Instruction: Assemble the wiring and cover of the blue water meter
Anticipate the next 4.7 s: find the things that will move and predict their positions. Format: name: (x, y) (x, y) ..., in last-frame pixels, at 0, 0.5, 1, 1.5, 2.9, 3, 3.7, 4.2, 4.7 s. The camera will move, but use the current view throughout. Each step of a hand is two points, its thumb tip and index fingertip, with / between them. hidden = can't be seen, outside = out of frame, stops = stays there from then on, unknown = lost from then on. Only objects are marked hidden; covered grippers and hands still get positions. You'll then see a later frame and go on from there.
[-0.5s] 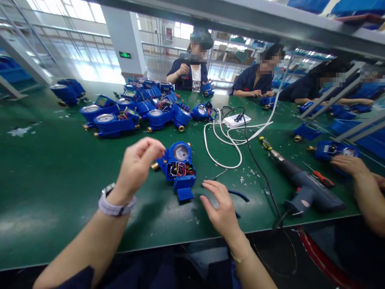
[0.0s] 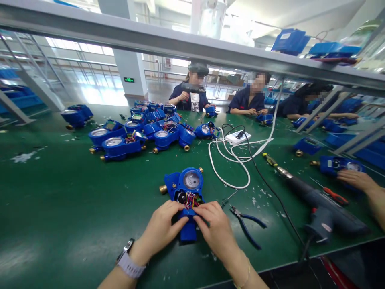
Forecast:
blue water meter with open wiring compartment: (188, 195) (189, 202) (190, 202) stops
small green-handled screwdriver: (227, 201) (227, 201) (227, 201) (227, 201) (205, 242) (206, 241) (207, 241) (207, 242) (208, 239)
left hand: (186, 217)/(187, 212) (186, 227)/(186, 220) (188, 228)/(188, 222) (189, 229)/(187, 222) (194, 227)/(190, 222) stops
right hand: (197, 215)/(191, 211) (194, 221)/(190, 224) (197, 220)/(193, 223) (237, 221)/(244, 207) (216, 253)/(200, 232) (216, 252)/(200, 230) (214, 247)/(198, 227) (210, 244)/(198, 231) (212, 238)/(197, 228)

